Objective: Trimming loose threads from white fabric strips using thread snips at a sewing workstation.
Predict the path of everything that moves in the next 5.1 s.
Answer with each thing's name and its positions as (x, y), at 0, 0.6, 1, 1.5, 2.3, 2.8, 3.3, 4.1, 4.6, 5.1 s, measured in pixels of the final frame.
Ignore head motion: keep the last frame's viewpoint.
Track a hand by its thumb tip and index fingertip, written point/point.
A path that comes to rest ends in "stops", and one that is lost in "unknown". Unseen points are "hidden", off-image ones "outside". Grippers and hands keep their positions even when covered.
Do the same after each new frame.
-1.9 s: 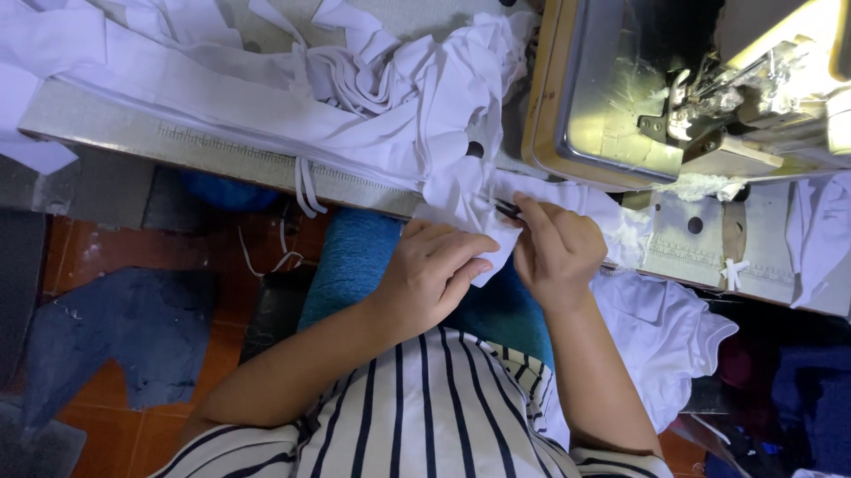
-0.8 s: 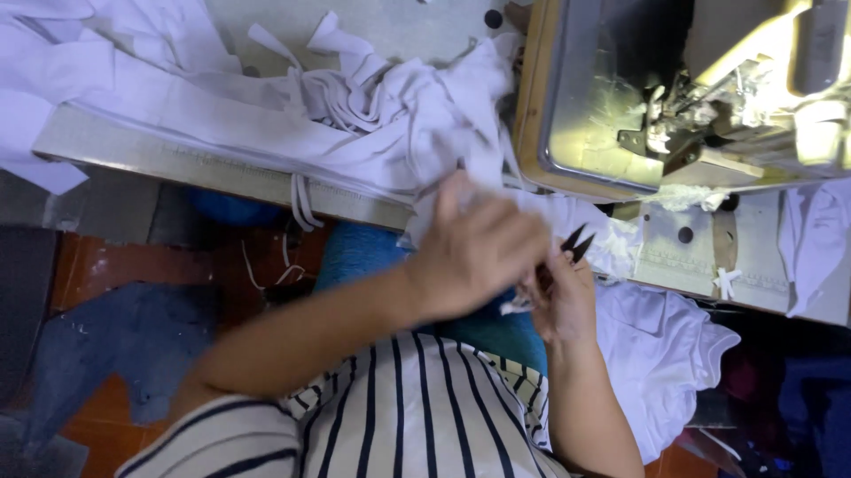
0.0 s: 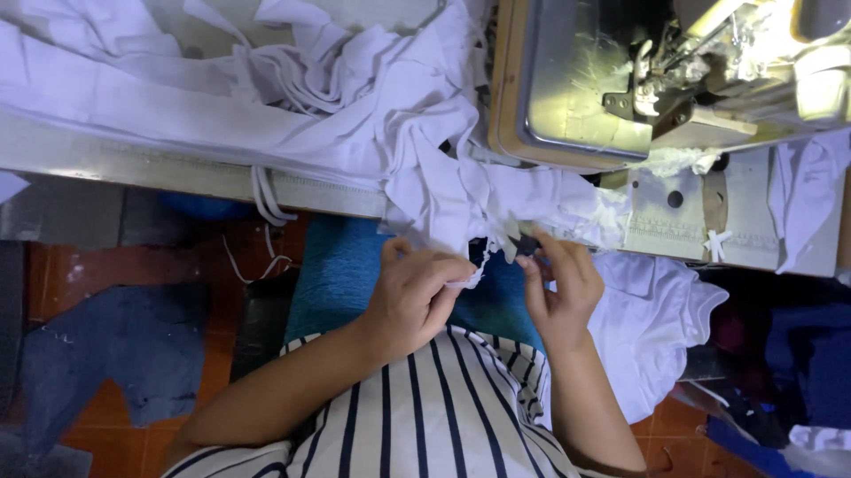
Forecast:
pink-handled thread snips: (531, 248) (517, 231) (505, 241) (614, 282) (512, 263) (524, 214) (663, 202) (664, 223) (661, 251) (651, 253)
tangled bunch of white fabric strips: (412, 126) (416, 116) (407, 111) (411, 120) (411, 126) (410, 122) (398, 117) (396, 104) (406, 110) (406, 111)
left hand: (463, 275)/(474, 273) (462, 274)/(483, 278) (458, 265)/(481, 287) (472, 281)/(473, 292) (465, 271)/(473, 290) (484, 282)/(488, 296) (419, 207)/(396, 172) (445, 223)/(469, 222) (471, 245)/(484, 232) (500, 245)/(518, 234)
right hand: (520, 252)/(532, 231) (502, 223)/(521, 195) (507, 238)/(497, 196) (575, 243)/(586, 257) (507, 266)/(513, 248) (492, 214)/(511, 199) (627, 191)/(641, 191) (636, 204)/(650, 205) (632, 235)/(642, 237) (622, 233)/(631, 238)

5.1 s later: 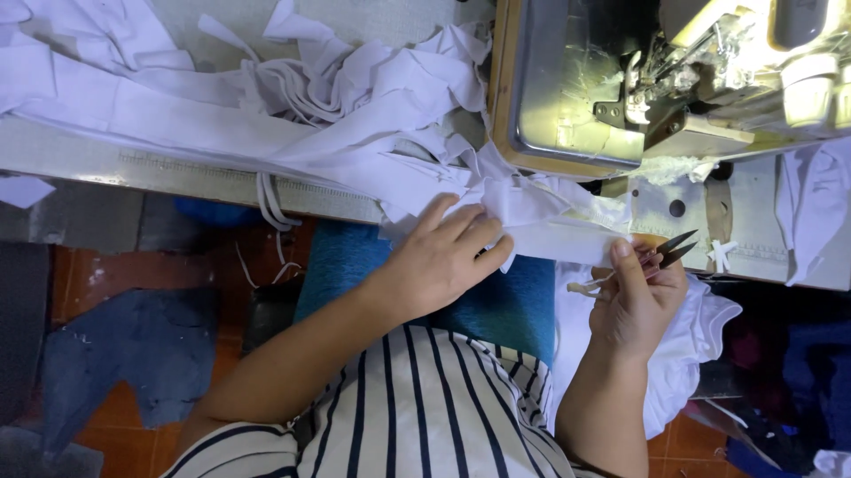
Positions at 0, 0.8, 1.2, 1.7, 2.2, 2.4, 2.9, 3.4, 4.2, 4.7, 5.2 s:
pink-handled thread snips: (649, 260) (643, 270) (603, 284) (568, 252) (593, 222) (536, 234) (559, 262) (510, 246) (514, 266) (480, 242) (685, 216)
tangled bunch of white fabric strips: (406, 119) (405, 121) (402, 121) (407, 121) (406, 119) (407, 118) (410, 118) (407, 117) (398, 100) (378, 91) (378, 91)
left hand: (497, 250)/(513, 239) (518, 260)/(523, 254) (552, 281)/(555, 264) (550, 283)/(553, 276) (546, 288)/(557, 284) (545, 315)/(549, 304) (498, 249)/(507, 260) (484, 250)/(497, 262) (366, 177)/(385, 168) (421, 233)/(424, 181) (459, 217)/(448, 170)
right hand: (620, 240)/(629, 245) (605, 248)/(618, 252) (578, 274)/(592, 258) (563, 242)/(566, 233) (559, 234)/(573, 210) (505, 238)/(523, 208) (520, 270)/(531, 236) (507, 251)/(505, 234) (482, 248)/(496, 226) (475, 234)/(489, 199) (671, 216)/(694, 197)

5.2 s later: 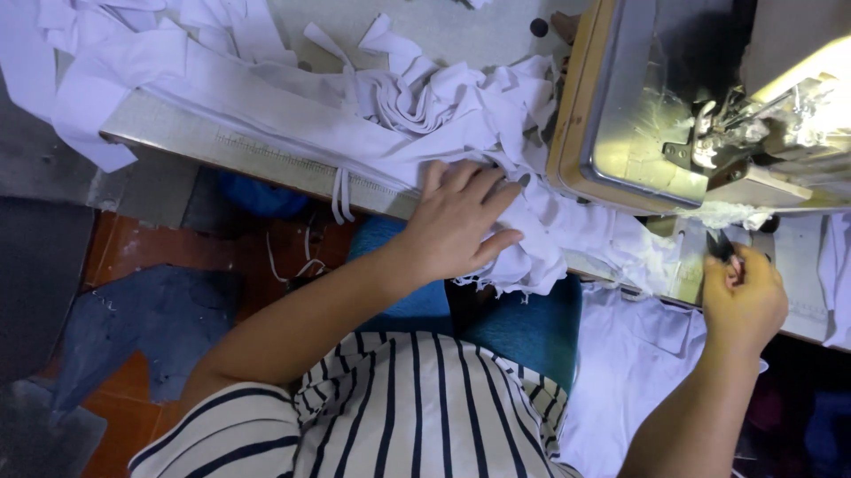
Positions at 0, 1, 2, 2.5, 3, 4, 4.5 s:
pink-handled thread snips: (730, 263) (747, 278) (733, 261) (741, 275) stops
long stack of white fabric strips: (350, 138) (350, 138) (350, 138) (350, 138) (381, 157) (346, 156) (340, 145)
tangled bunch of white fabric strips: (463, 106) (462, 110) (462, 107) (458, 102) (479, 112) (469, 102) (464, 99)
left hand: (519, 233)/(514, 188) (380, 144)/(377, 137) (524, 169)/(522, 176) (559, 116)/(547, 127) (475, 106)/(476, 87) (391, 97)/(400, 89) (367, 80)/(380, 51)
right hand: (713, 262)/(738, 246) (526, 243)/(526, 232) (728, 270)/(738, 255) (486, 298)/(542, 268) (508, 271)/(518, 237) (451, 213)/(438, 185) (398, 157)/(380, 128)

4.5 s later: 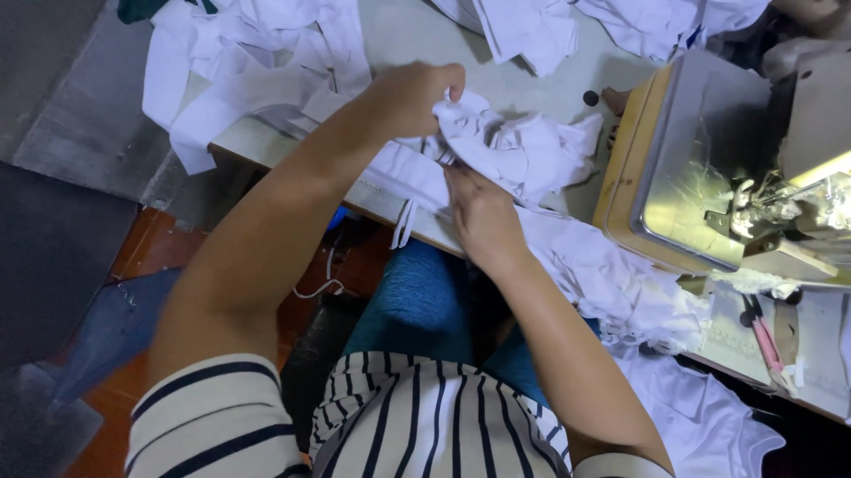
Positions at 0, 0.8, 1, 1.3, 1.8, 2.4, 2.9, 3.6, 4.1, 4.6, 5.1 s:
long stack of white fabric strips: (415, 177) (427, 174) (428, 174) stops
tangled bunch of white fabric strips: (519, 149) (528, 132) (529, 130) (519, 144) stops
thin white fabric tie: (404, 223) (404, 197) (410, 195) (425, 149) (424, 197) (431, 195) (430, 208) (395, 200) (423, 212) (437, 191) (417, 203)
left hand: (434, 124)/(451, 101) (410, 197)/(405, 200) (416, 201)/(409, 200) (414, 204)/(409, 204) (409, 218)/(421, 215) (415, 186)/(434, 187) (418, 204)/(448, 192) (360, 219)/(366, 214) (417, 207)/(425, 204) (413, 194)/(430, 184) (409, 203)/(423, 202)
right hand: (457, 192)/(444, 166) (437, 148)/(434, 146) (437, 144)/(425, 131) (455, 137)/(454, 130) (420, 209)/(423, 219) (443, 194)/(431, 217) (434, 203)/(428, 217) (473, 213)/(475, 211) (414, 220)/(406, 221) (439, 194)/(426, 213) (425, 205)/(422, 207)

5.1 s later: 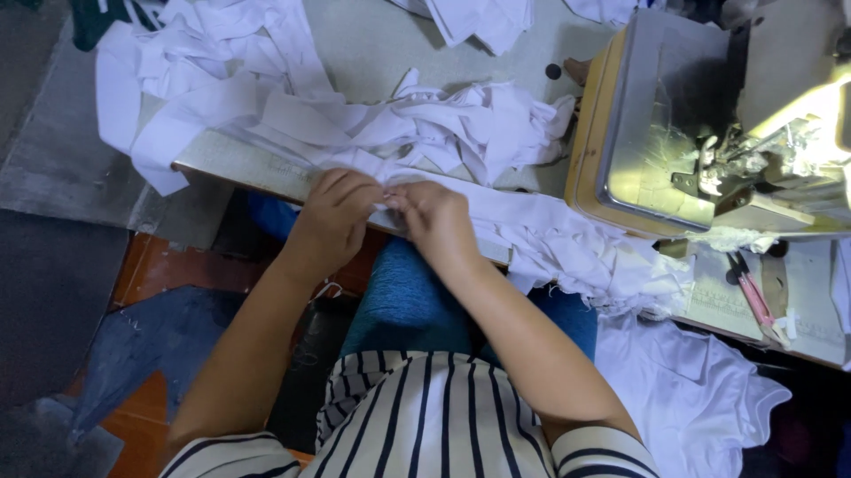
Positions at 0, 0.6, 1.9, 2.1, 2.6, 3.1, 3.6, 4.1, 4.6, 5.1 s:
pink-handled thread snips: (750, 292) (750, 292) (748, 280) (781, 302) (529, 314) (480, 287) (499, 300) (487, 307) (527, 313) (487, 309)
tangled bunch of white fabric strips: (476, 127) (476, 127) (487, 137) (475, 139) (475, 141) (477, 147) (484, 157) (476, 154) (483, 168) (478, 167)
left hand: (374, 200)/(387, 197) (378, 194)/(381, 190) (418, 275)/(428, 273) (393, 300)/(411, 295) (465, 246)/(457, 244) (462, 261)/(460, 244) (453, 284)/(467, 289) (454, 295)/(449, 274) (471, 293)/(469, 317) (451, 302)/(464, 305)
right hand: (392, 200)/(390, 202) (390, 195)/(384, 202) (752, 290)/(752, 274) (787, 307)/(781, 296) (531, 297)/(508, 291) (480, 273)/(469, 292) (502, 290)/(480, 295) (486, 295)/(468, 307) (537, 302)/(504, 299) (482, 294)/(472, 314)

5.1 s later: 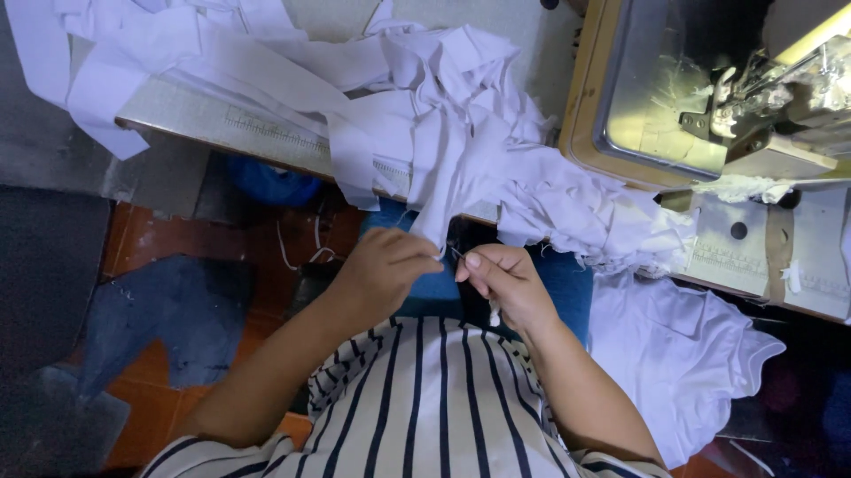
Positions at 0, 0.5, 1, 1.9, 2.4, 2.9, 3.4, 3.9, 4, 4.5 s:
pink-handled thread snips: (472, 270) (526, 268) (483, 263) (518, 262) (516, 248) (540, 244) (455, 277) (550, 275) (537, 269) (452, 275)
tangled bunch of white fabric strips: (459, 109) (459, 98) (453, 117) (444, 112) (450, 91) (444, 124) (434, 128) (440, 115) (441, 118) (430, 121)
left hand: (431, 264)/(445, 266) (481, 200)/(472, 203) (431, 260)/(442, 271) (463, 238)/(459, 241) (497, 194)/(491, 163) (427, 274)/(432, 277) (412, 274)/(415, 272) (497, 232)/(489, 234) (472, 274)/(467, 277) (404, 279)/(413, 279)
right hand: (468, 254)/(458, 276) (535, 262)/(499, 258) (483, 251)/(462, 257) (529, 243)/(495, 240) (515, 244)/(495, 239) (550, 230)/(521, 222) (446, 266)/(436, 285) (571, 270)/(514, 271) (556, 262)/(505, 265) (444, 250)/(433, 273)

